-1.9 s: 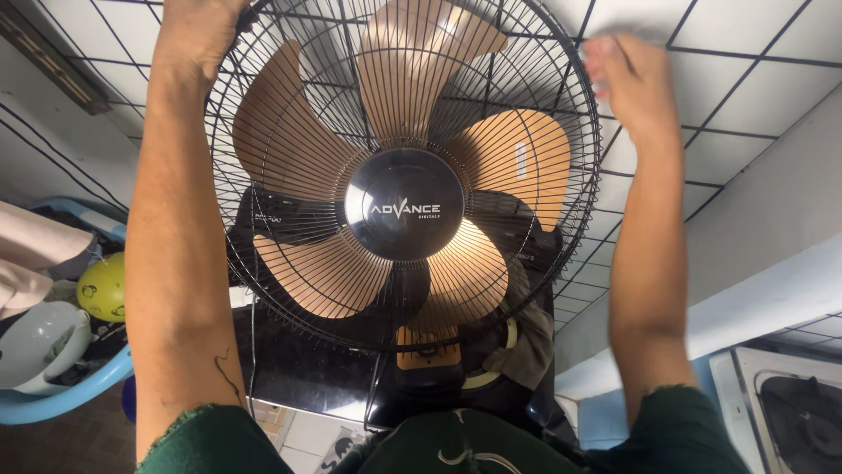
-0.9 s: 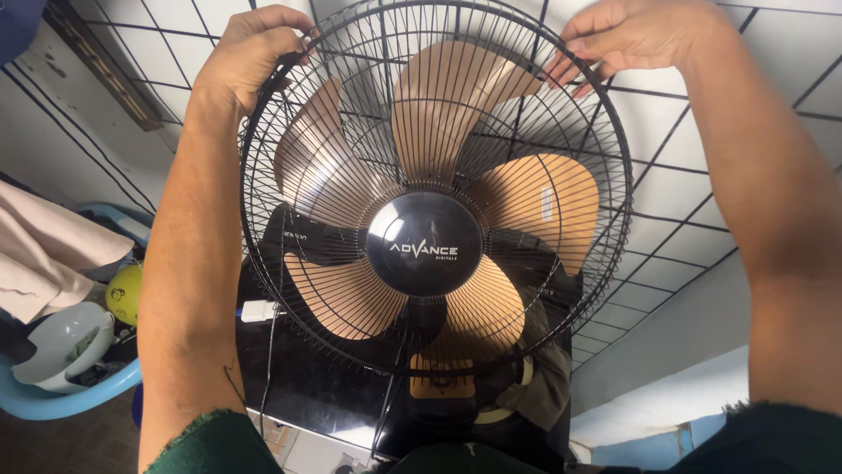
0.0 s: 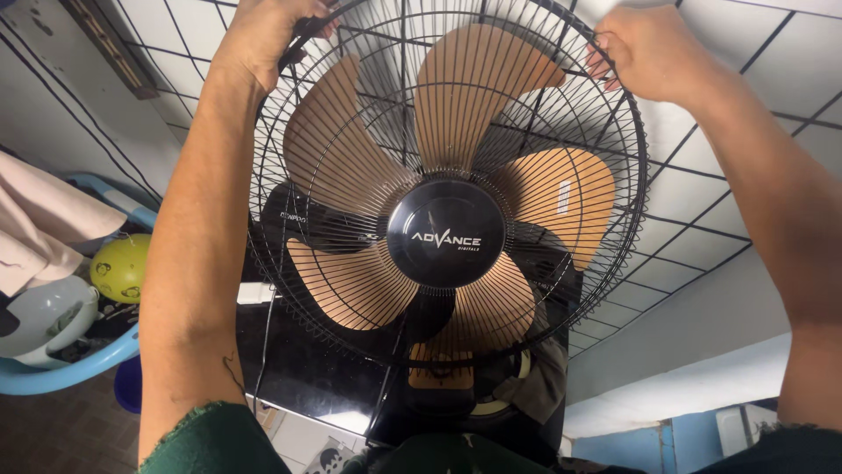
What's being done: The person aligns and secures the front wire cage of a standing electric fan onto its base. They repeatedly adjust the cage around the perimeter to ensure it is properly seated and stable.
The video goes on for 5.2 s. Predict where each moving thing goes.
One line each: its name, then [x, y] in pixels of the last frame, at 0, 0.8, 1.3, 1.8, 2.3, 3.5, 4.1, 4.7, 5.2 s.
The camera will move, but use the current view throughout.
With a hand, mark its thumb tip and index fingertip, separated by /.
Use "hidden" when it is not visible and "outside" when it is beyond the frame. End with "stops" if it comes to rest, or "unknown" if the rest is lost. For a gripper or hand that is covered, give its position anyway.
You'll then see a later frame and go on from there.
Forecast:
black wire front fan cage with Advance logo: [446, 216] [455, 209] [452, 211] [457, 216] [460, 218] [448, 229] [445, 229] [447, 245] [450, 257]
left hand: [323, 7]/[325, 11] [354, 3]/outside [353, 10]/[340, 7] [358, 15]/[340, 9] [365, 19]/[345, 9] [356, 31]/[355, 8] [348, 16]/[356, 9] [372, 1]/[369, 34] [382, 16]/[372, 40]
right hand: [601, 39]/[597, 55] outside outside/[503, 4] outside/[506, 5] outside/[510, 4] outside/[513, 13] outside/[506, 13] [516, 3]/[523, 28] [521, 24]/[532, 40]

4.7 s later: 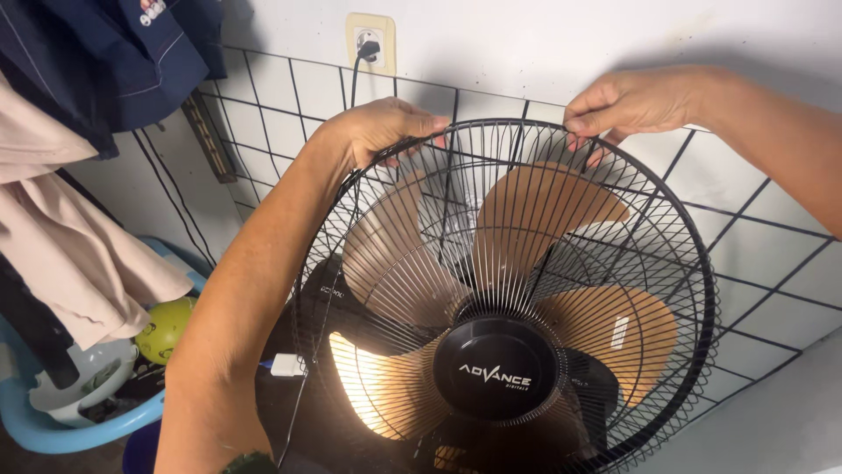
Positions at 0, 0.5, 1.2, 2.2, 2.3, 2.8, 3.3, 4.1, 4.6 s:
black wire front fan cage with Advance logo: [497, 338] [501, 351] [504, 357] [504, 357] [508, 360] [510, 363] [516, 372] stops
left hand: [448, 123]/[440, 145] [456, 134]/[443, 150] [454, 145]/[439, 160] [457, 127]/[457, 157] [466, 135]/[460, 163] [467, 144]/[457, 145] [464, 149]/[453, 157] [469, 142]/[456, 151] [456, 143]/[462, 147]
right hand: [572, 128]/[576, 147] [577, 147]/[586, 158] [574, 153]/[598, 161] [576, 142]/[584, 162] [577, 145]/[587, 164] [572, 146]/[592, 162] [568, 150]/[586, 163] [574, 148]/[585, 159] [593, 145]/[603, 161]

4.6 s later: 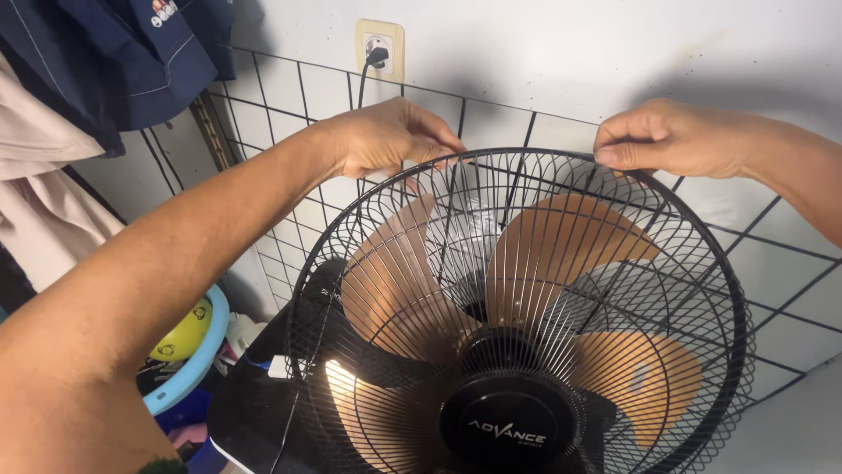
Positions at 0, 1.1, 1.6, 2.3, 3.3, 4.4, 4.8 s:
black wire front fan cage with Advance logo: [510, 386] [515, 381] [514, 386] [510, 388] [518, 381] [510, 354] [524, 353]
left hand: [454, 155]/[461, 158] [448, 156]/[471, 151] [461, 148]/[470, 155] [474, 152]/[457, 171] [466, 152]/[453, 160] [318, 247]/[333, 254] [319, 255]/[339, 258]
right hand: [596, 159]/[607, 175] [573, 155]/[610, 178] [569, 163]/[612, 174] [580, 162]/[593, 170] [581, 194]/[591, 153] [564, 159]/[577, 147] [577, 158]/[581, 146]

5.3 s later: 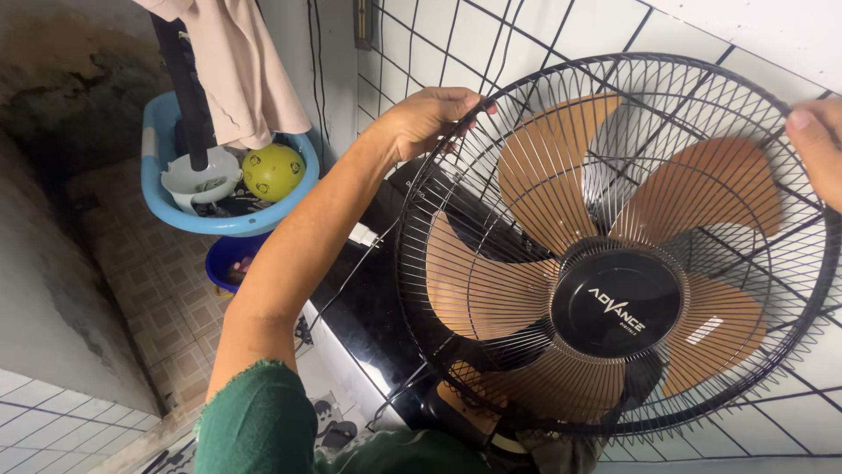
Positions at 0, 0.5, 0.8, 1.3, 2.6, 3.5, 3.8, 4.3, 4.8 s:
left hand: [481, 100]/[493, 113] [507, 87]/[509, 107] [509, 93]/[514, 108] [496, 102]/[504, 110] [427, 165]/[444, 165] [429, 160]/[431, 160] [424, 160]/[427, 159] [423, 159]/[424, 163] [427, 151]/[431, 161]
right hand: [797, 111]/[785, 118] [813, 108]/[798, 134] [790, 116]/[783, 148] [610, 53]/[609, 44] [522, 85]/[546, 89] [516, 90]/[534, 89] [512, 92]/[536, 88] [510, 92]/[550, 80] [507, 90]/[551, 85]

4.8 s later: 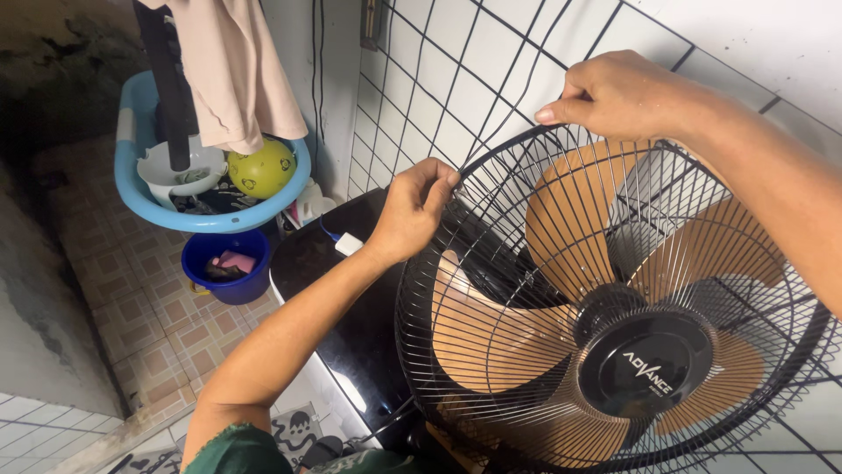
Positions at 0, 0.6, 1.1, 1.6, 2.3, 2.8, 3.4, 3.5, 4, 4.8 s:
left hand: [454, 175]/[456, 185] [456, 174]/[458, 181] [451, 177]/[455, 182] [465, 166]/[464, 174] [478, 158]/[468, 168] [478, 159]/[467, 167] [472, 160]/[465, 169] [472, 161]/[465, 170] [476, 157]/[466, 172] [469, 155]/[468, 166]
right hand: [541, 119]/[583, 117] [549, 120]/[552, 116] [542, 125]/[548, 128] [535, 122]/[543, 125] [528, 121]/[539, 128] [563, 121]/[556, 117] [538, 121]/[556, 121] [537, 125]/[561, 124] [528, 123]/[568, 116] [626, 107]/[618, 101]

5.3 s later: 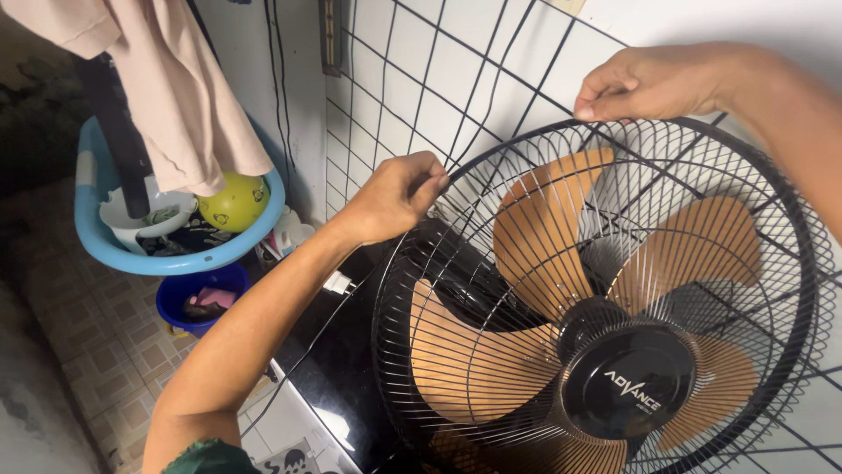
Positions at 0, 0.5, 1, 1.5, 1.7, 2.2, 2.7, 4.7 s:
left hand: [443, 181]/[439, 193] [452, 171]/[468, 160] [493, 143]/[488, 166] [497, 141]/[483, 156] [499, 141]/[486, 152] [498, 143]/[489, 151] [490, 134]/[480, 147] [403, 279]/[419, 264]
right hand: [582, 120]/[583, 121] [575, 113]/[573, 113] [569, 109]/[572, 109] [597, 115]/[584, 114] [597, 117]/[584, 115] [593, 121]/[583, 122] [682, 98]/[662, 101] unknown

